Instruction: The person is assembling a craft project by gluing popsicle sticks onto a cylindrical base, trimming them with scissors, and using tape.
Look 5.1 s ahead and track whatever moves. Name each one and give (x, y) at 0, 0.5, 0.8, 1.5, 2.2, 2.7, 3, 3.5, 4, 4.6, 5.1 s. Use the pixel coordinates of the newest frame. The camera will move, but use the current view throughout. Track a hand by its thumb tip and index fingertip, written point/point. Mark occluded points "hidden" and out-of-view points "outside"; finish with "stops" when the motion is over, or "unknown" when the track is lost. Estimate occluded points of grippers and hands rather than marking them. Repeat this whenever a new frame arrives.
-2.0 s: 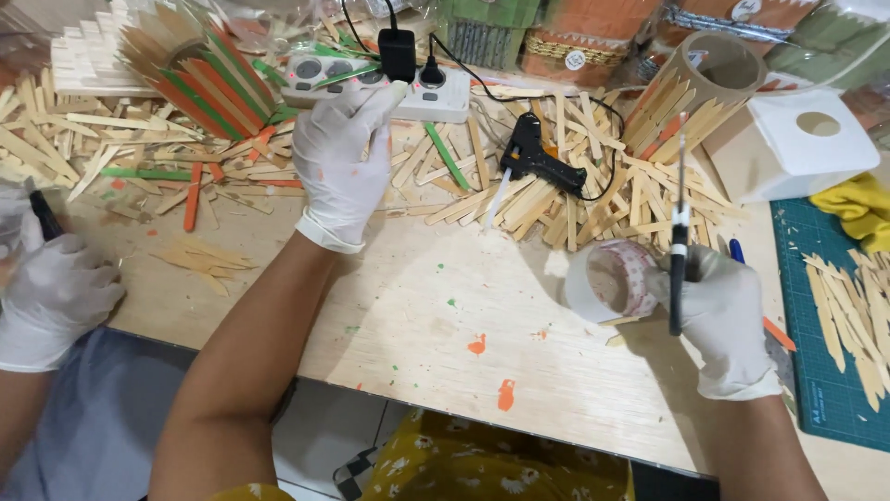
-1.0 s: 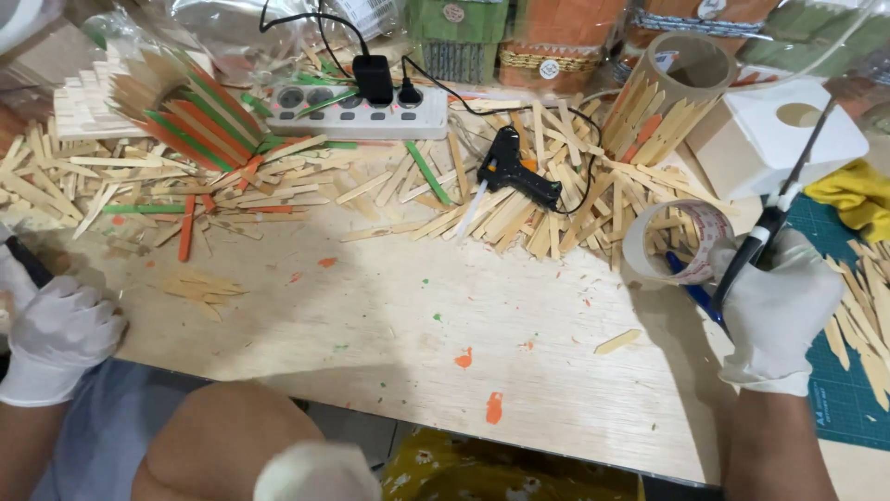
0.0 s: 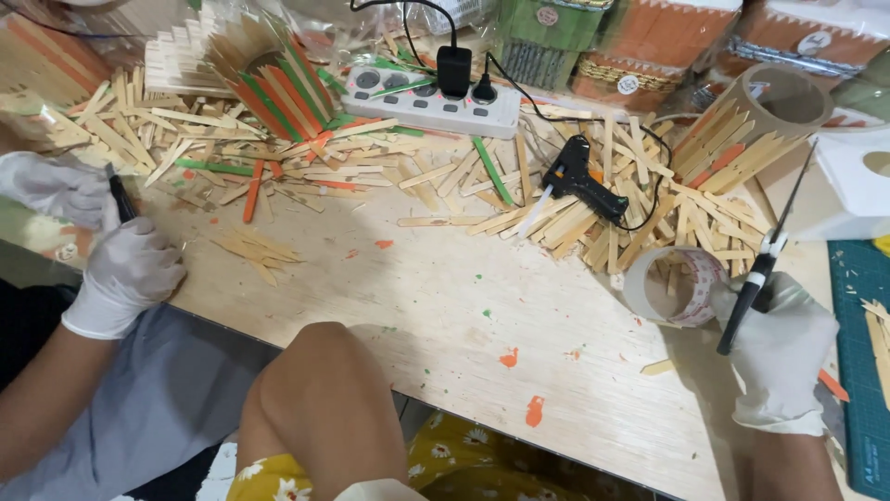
black and white scissors: (772, 248) (631, 239) (655, 230) (746, 251) (681, 268) (668, 267) (668, 264) (664, 261) (665, 259) (719, 247) (755, 248)
roll of tape: (676, 287) (589, 307) (612, 297) stops
short popsicle stick piece: hidden hidden hidden (665, 200) (649, 212) (664, 228) (671, 237) (666, 235) (664, 236) (669, 242) (649, 281)
left hand: (202, 294)/(162, 265) (503, 42)/(515, 59) (501, 134)/(489, 146) (644, 210)/(672, 194) (664, 204)/(664, 179) (680, 233)/(665, 200) (683, 246)/(671, 214) (676, 244)/(660, 214) (678, 245)/(661, 212) (668, 250)/(669, 242) (661, 262)/(660, 276)
right hand: (722, 290)/(732, 295) (619, 282)/(627, 299) (639, 264)/(646, 288) (688, 263)/(698, 271) (633, 294)/(653, 301) (626, 304)/(640, 316) (626, 307)/(636, 318) (626, 304)/(635, 316) (633, 296)/(643, 318) (663, 273)/(659, 297) (674, 274)/(679, 275)

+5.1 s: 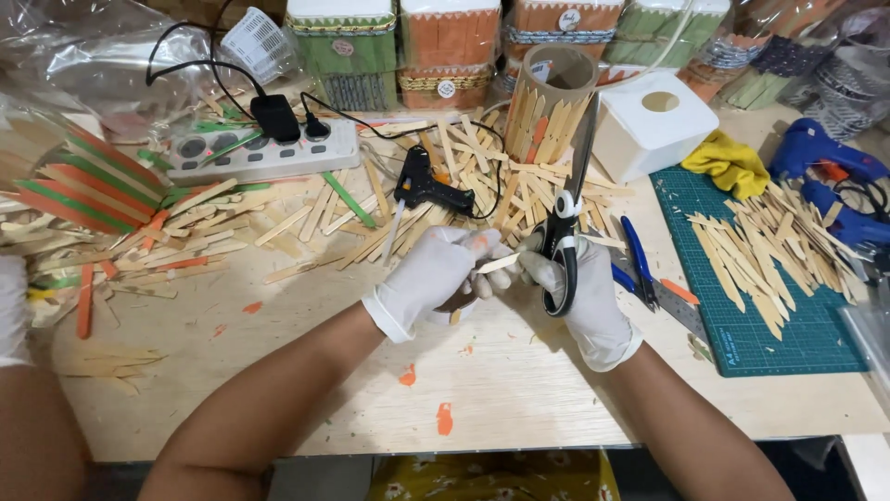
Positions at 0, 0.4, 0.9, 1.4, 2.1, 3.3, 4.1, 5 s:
black and white scissors: (565, 207) (551, 211) (505, 245) (505, 246) (517, 237) (504, 250) (560, 222) (530, 228)
short popsicle stick piece: (498, 263) (493, 210) (479, 209) (479, 211) (480, 217) (482, 214) (513, 251) (498, 224)
left hand: (500, 243)/(508, 255) (499, 223)/(490, 208) (490, 214)/(475, 194) (496, 218)/(477, 197) (478, 210)/(472, 198) (489, 223)/(478, 211) (506, 240)/(503, 224) (503, 241)/(491, 216)
right hand: (513, 250)/(518, 250) (518, 254)/(513, 267) (486, 291)/(503, 302) (488, 294)/(505, 310) (495, 281)/(505, 296) (492, 296)/(512, 310) (505, 260)/(515, 265) (491, 276)/(499, 280)

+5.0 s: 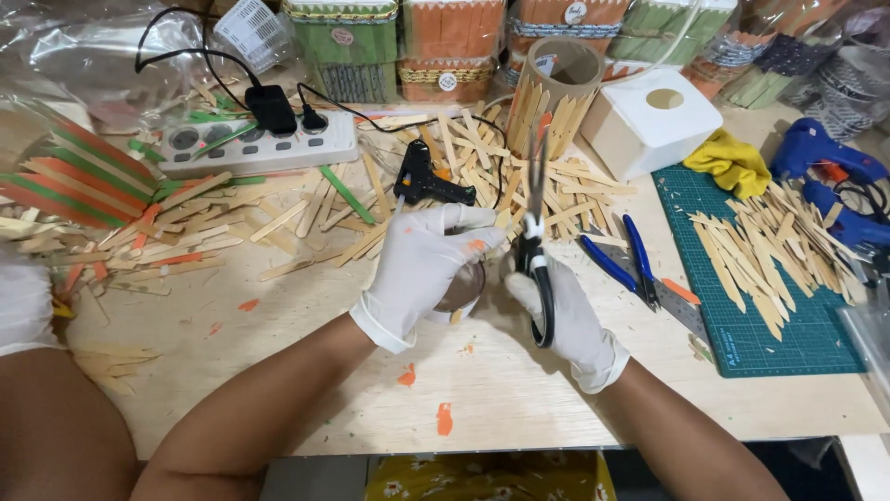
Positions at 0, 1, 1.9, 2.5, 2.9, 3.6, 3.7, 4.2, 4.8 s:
black and white scissors: (533, 227) (508, 248) (505, 239) (576, 204) (560, 215) (538, 225) (543, 232) (558, 271) (531, 240)
short popsicle stick piece: (502, 223) (491, 223) (485, 218) (508, 263) (507, 278) (501, 295) (504, 304) (539, 319) (508, 281)
left hand: (507, 241)/(495, 214) (500, 231)/(483, 209) (490, 227)/(478, 204) (505, 255)/(498, 235) (504, 271)/(505, 255) (497, 289)/(504, 270) (507, 291)/(511, 271) (446, 353)/(457, 301) (501, 331)/(491, 310)
right hand: (493, 275)/(501, 279) (484, 300)/(501, 303) (492, 278)/(513, 301) (507, 265)/(525, 244) (484, 283)/(506, 263) (506, 301)/(518, 284) (506, 308)/(517, 291) (539, 332)/(548, 310) (504, 298)/(514, 288)

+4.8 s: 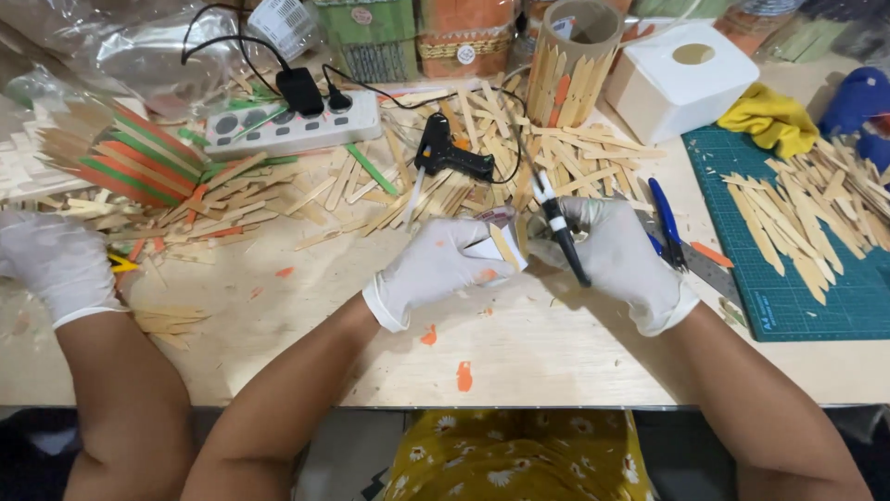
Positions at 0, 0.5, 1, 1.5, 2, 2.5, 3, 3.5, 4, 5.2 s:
black and white scissors: (545, 192) (529, 224) (521, 229) (516, 231) (517, 230) (515, 229) (510, 226) (510, 221) (515, 211) (529, 198)
roll of tape: (495, 242) (494, 245) (488, 259) (486, 256) (484, 254) (486, 253) (482, 245) (482, 242) (484, 244) (480, 239)
short popsicle stick piece: (523, 234) (518, 254) (513, 262) (512, 263) (509, 264) (506, 262) (502, 259) (499, 263) (494, 265) (491, 246)
left hand: (517, 282)/(507, 263) (524, 272)/(490, 268) (504, 252)/(484, 268) (506, 261)/(478, 268) (497, 262)/(475, 273) (502, 269)/(469, 277) (505, 265)/(470, 274) (498, 262)/(478, 271) (493, 268)/(472, 274) (493, 261)/(480, 258)
right hand: (519, 250)/(529, 240) (524, 278)/(530, 253) (517, 282)/(524, 252) (515, 283)/(526, 258) (513, 286)/(522, 265) (512, 288)/(524, 265) (505, 294)/(516, 272) (499, 278)/(511, 263) (489, 276)/(503, 262) (488, 257)/(497, 255)

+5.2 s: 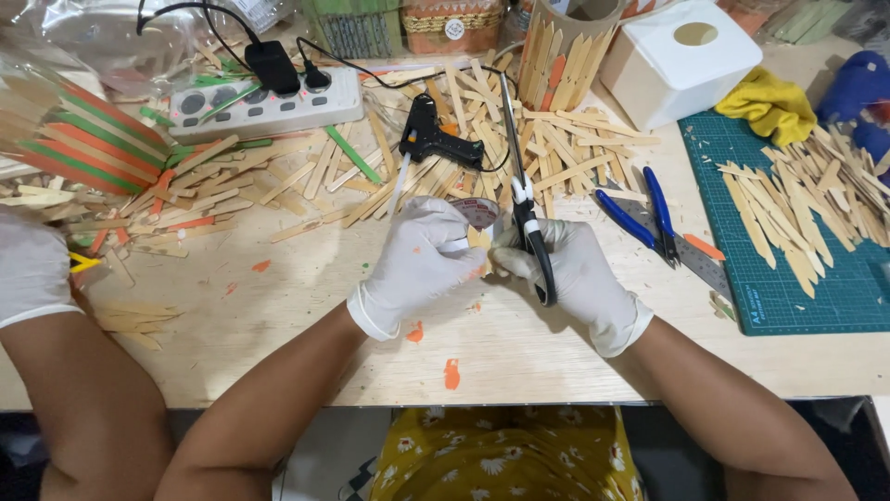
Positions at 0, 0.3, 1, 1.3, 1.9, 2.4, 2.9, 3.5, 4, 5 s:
black and white scissors: (523, 192) (563, 158) (558, 148) (505, 228) (487, 238) (493, 234) (569, 184) (602, 129) (580, 151) (592, 149)
short popsicle stick piece: (483, 242) (449, 230) (468, 273) (465, 265) hidden hidden (470, 237) (474, 252) (473, 254) (462, 235)
left hand: (485, 257)/(470, 254) (460, 244)/(446, 243) (473, 288)/(462, 279) (466, 282)/(449, 272) (467, 266)/(462, 265) (468, 263)/(460, 255) (483, 253)/(462, 253) (485, 265)/(465, 263) (486, 264)/(465, 262) (475, 250)/(446, 255)
right hand: (479, 254)/(489, 252) (514, 212)/(529, 207) (546, 186)/(562, 192) (483, 268)/(506, 258) (484, 254)/(500, 252) (488, 257)/(504, 250) (511, 233)/(526, 227) (545, 192)/(562, 166) (601, 203)/(626, 183) (629, 171)/(634, 144)

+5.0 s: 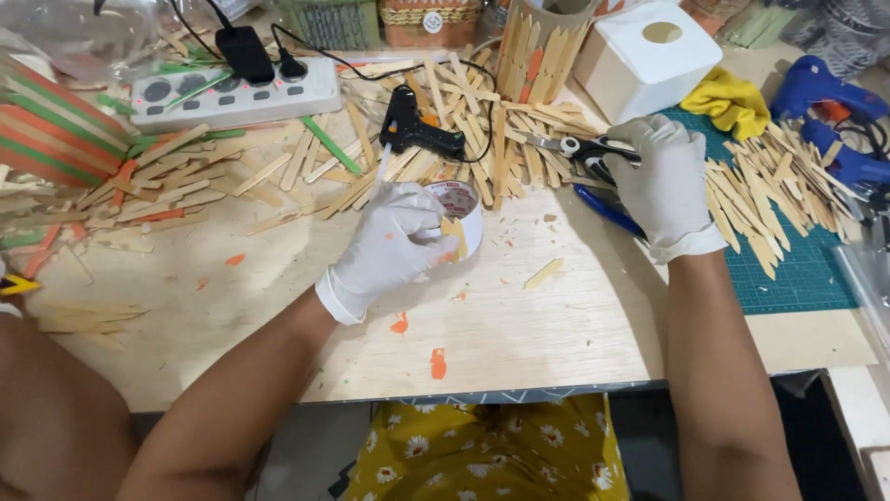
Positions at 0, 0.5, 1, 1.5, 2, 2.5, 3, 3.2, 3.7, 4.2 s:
roll of tape: (451, 218) (452, 226) (437, 210) (430, 210) (451, 222) (442, 222) stops
black hot glue gun: (412, 128) (412, 128) (412, 128) (405, 126) (426, 97) (511, 102) (503, 128) (519, 121) (498, 128) (503, 133)
short popsicle stick piece: (448, 228) (461, 249) (434, 226) (440, 231) hidden hidden hidden hidden hidden (394, 117)
left hand: (461, 243)/(432, 249) (467, 246)/(449, 258) (443, 237)/(422, 241) (456, 245)/(459, 217) (473, 258)/(478, 253) (486, 264)/(493, 254) (470, 282)/(498, 274) (477, 267)/(481, 272) (521, 273)/(519, 274) (401, 135)/(400, 111)
right hand: (606, 167)/(611, 140) (683, 198)/(677, 183) (582, 209)/(583, 196) (428, 160)/(434, 115) (442, 121)/(442, 91) (516, 147)/(517, 104) (507, 156)/(510, 134) (518, 157)/(524, 119) (507, 163)/(513, 127) (498, 151)/(504, 147)

